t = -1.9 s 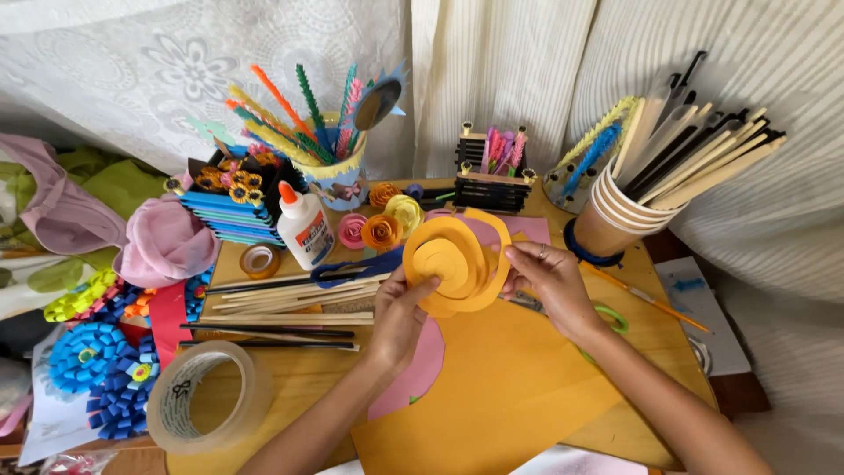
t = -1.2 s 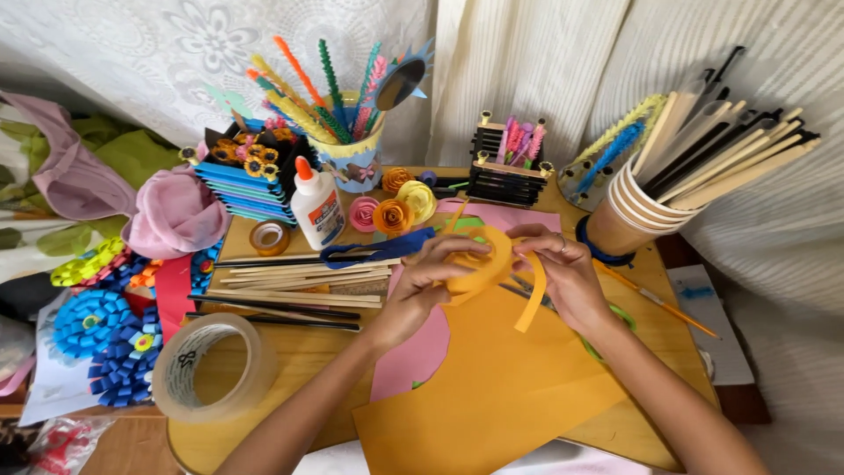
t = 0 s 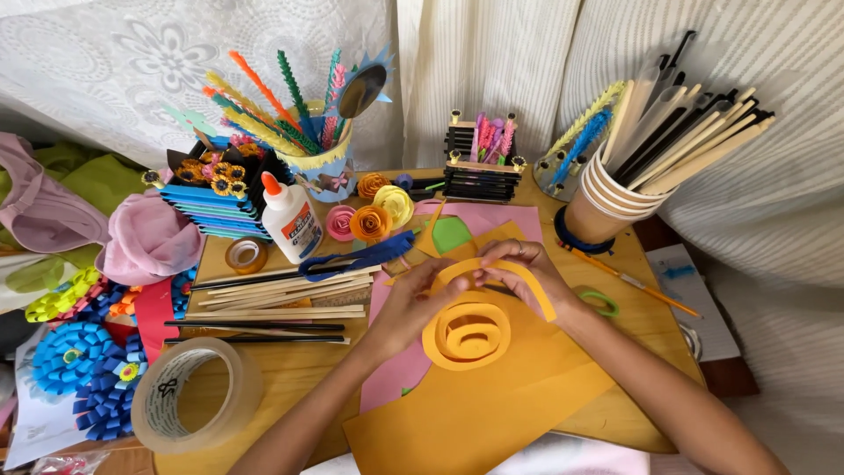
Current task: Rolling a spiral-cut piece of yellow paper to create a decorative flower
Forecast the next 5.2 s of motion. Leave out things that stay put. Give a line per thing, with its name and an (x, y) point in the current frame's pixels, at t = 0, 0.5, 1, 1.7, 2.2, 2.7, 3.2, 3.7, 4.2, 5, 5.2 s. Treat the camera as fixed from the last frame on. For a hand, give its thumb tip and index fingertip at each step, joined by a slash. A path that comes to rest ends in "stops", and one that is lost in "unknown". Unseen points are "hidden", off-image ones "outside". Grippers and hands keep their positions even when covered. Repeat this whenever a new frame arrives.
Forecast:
left hand: (468, 279)/(464, 266) (431, 259)/(443, 263) (435, 262)/(446, 264) (456, 277)/(456, 278) (467, 257)/(474, 259) (450, 250)/(461, 251) (463, 252)/(468, 250) (459, 254)/(466, 253) (460, 260)/(467, 257) stops
right hand: (486, 268)/(482, 264) (517, 230)/(475, 233) (498, 240)/(491, 234) (471, 271)/(464, 246) (476, 264)/(475, 239) (485, 243)/(486, 221) (470, 259)/(467, 252) (472, 256)/(467, 253) (469, 263)/(466, 258) (470, 267)/(469, 263) (470, 264)/(472, 262)

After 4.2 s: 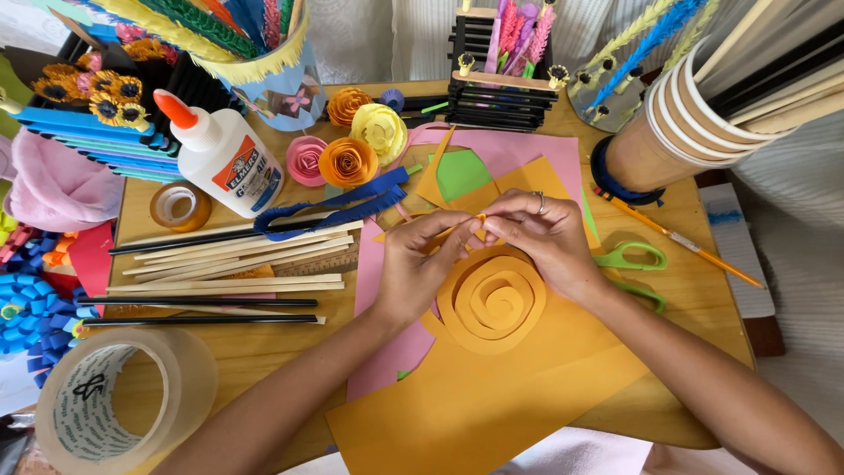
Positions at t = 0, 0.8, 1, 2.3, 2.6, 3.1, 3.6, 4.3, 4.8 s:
left hand: (477, 224)/(487, 220) (478, 226)/(485, 223) (478, 229)/(488, 225) (472, 233)/(480, 237) (473, 230)/(481, 235) (476, 225)/(484, 231) (472, 226)/(480, 228) (479, 233)/(487, 232) (470, 227)/(477, 232)

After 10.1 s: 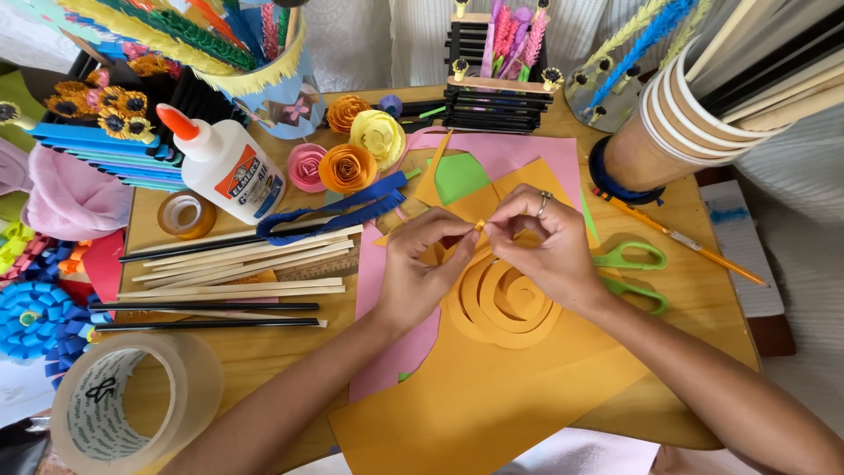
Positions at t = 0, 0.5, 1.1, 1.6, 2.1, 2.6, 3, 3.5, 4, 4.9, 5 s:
right hand: (487, 232)/(491, 225) (489, 225)/(482, 231) (488, 226)/(473, 221) (484, 228)/(469, 220) (486, 228)/(483, 218) (485, 236)/(489, 228) (488, 227)/(494, 230) (490, 227)/(478, 231) (485, 229)/(477, 224) (490, 231)/(491, 225) (492, 230)/(493, 224)

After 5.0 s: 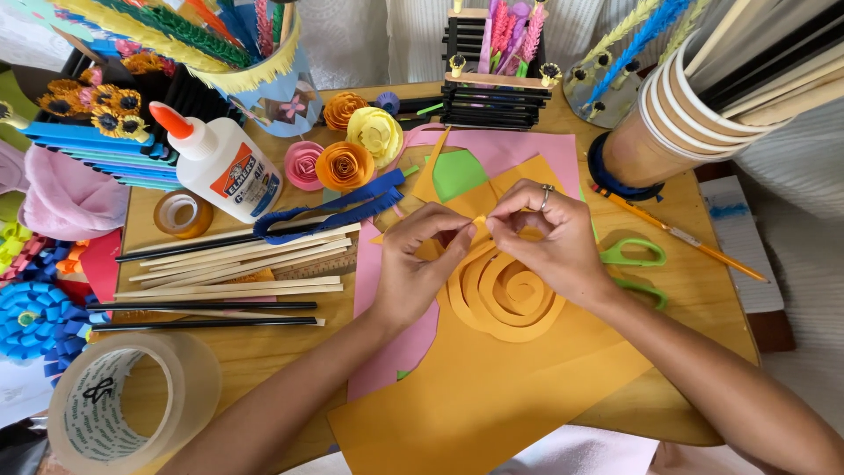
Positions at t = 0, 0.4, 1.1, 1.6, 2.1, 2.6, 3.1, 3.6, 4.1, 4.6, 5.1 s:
right hand: (490, 227)/(491, 221) (487, 221)/(492, 225) (484, 225)/(472, 209) (484, 223)/(471, 218) (483, 226)/(480, 218) (483, 222)/(487, 218) (487, 224)/(475, 223) (484, 225)/(478, 222) (492, 225)/(491, 217) (487, 220)/(487, 226) (487, 222)/(479, 227)

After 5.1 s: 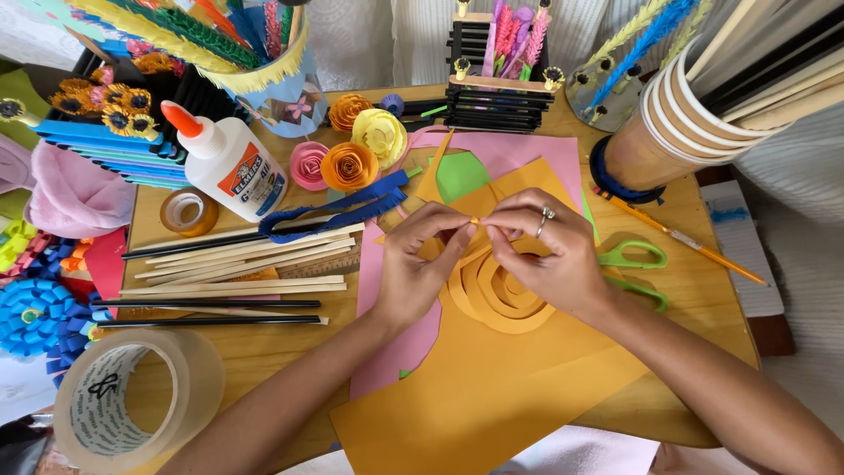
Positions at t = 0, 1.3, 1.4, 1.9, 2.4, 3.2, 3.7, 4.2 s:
right hand: (491, 222)/(483, 227) (487, 224)/(494, 224) (486, 223)/(489, 226) (495, 223)/(486, 230) (493, 232)/(492, 224) (496, 225)/(483, 229) (483, 237)/(470, 214) (486, 234)/(478, 225)

